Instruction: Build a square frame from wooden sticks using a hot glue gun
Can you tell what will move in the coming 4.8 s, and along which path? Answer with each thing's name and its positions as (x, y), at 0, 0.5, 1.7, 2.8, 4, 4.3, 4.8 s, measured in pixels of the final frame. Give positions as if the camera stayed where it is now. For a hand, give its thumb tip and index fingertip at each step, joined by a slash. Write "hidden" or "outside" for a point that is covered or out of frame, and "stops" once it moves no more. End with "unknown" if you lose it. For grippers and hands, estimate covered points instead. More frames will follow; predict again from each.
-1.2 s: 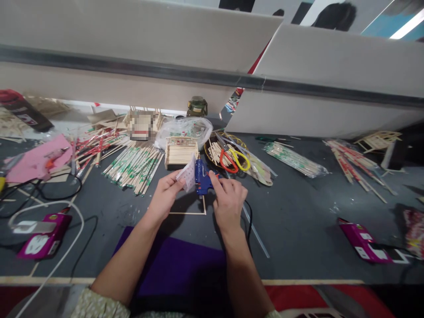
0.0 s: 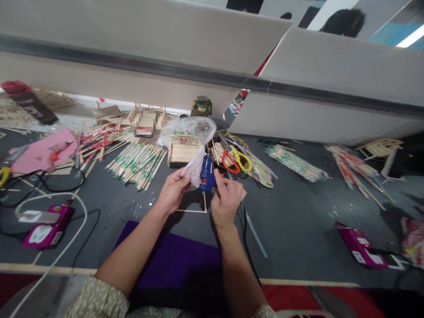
blue hot glue gun: (208, 174) (229, 172) (216, 172) (211, 175) (210, 173) stops
right hand: (219, 187)/(213, 169) (216, 184)/(213, 184) (211, 184)/(211, 181) (209, 185)/(210, 182) (208, 185)/(204, 193) (207, 183)/(204, 189) (209, 183)/(208, 187)

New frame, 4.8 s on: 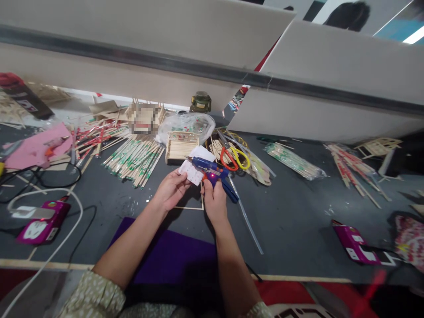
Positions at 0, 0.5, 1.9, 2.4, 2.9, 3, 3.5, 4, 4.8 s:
blue hot glue gun: (209, 169) (225, 168) (270, 181) (263, 176) (254, 174) (250, 175) (236, 179) (236, 183) (228, 186)
white paper note: (195, 165) (198, 167) (233, 153) (228, 155) stops
left hand: (192, 172)/(192, 168) (192, 174)/(193, 164) (230, 154)/(229, 146) (180, 155)/(183, 158) (168, 174)/(168, 176) (177, 176)/(176, 178) (190, 176)/(190, 179) (193, 179)/(191, 180) (191, 180)/(190, 180)
right hand: (206, 180)/(205, 184) (218, 177)/(216, 182) (261, 183)/(247, 186) (242, 183)/(242, 181) (239, 183)/(237, 181) (238, 183)/(236, 182) (225, 186)/(227, 186) (227, 190)/(226, 193) (221, 192)/(223, 195)

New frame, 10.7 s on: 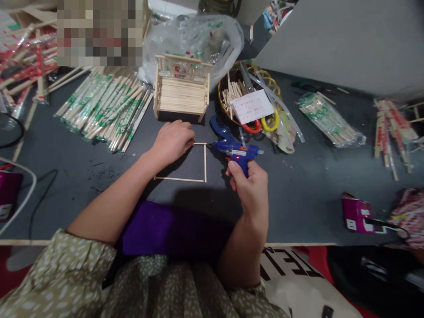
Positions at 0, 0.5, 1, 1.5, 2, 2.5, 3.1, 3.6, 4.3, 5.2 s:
blue hot glue gun: (238, 153) (238, 153) (249, 150) (246, 149) (248, 146) (246, 146) (246, 146) (246, 146) (247, 145) (233, 148)
thin wooden stick: (197, 143) (197, 143) (197, 143) (182, 144) (185, 142) stops
left hand: (191, 142)/(189, 144) (191, 141)/(189, 146) (190, 136)/(189, 136) (160, 141)/(161, 141) (166, 140)/(166, 142) (166, 138)/(166, 141) (159, 148)/(150, 152) (159, 142)/(156, 145) (164, 139)/(164, 141) (162, 138)/(162, 141)
right hand: (229, 160)/(230, 166) (230, 160)/(230, 164) (239, 156)/(236, 161) (239, 155)/(233, 158) (241, 153)/(233, 158) (239, 153)/(232, 158) (237, 153)/(232, 158) (239, 153)/(232, 159) (239, 152)/(233, 157) (224, 153)/(221, 155)

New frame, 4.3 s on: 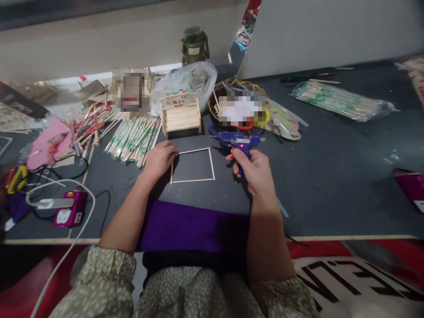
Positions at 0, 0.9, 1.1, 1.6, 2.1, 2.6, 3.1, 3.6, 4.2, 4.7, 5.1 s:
blue hot glue gun: (239, 141) (230, 146) (230, 147) (229, 147) (227, 147) (227, 147) (232, 146) (240, 153) (246, 183) (248, 186) (248, 186)
left hand: (176, 153)/(177, 155) (175, 152)/(175, 155) (174, 153)/(175, 155) (174, 153)/(175, 155) (174, 153)/(175, 155) (174, 152)/(175, 155) (194, 176)/(191, 177) (199, 181)/(194, 183) stops
right hand: (233, 148)/(233, 154) (222, 151)/(224, 155) (221, 151)/(224, 156) (220, 152)/(223, 156) (219, 152)/(222, 156) (219, 152)/(222, 156) (223, 151)/(226, 157) (232, 158)/(231, 162) (245, 192)/(241, 199) (247, 195)/(244, 205) (247, 195)/(247, 206)

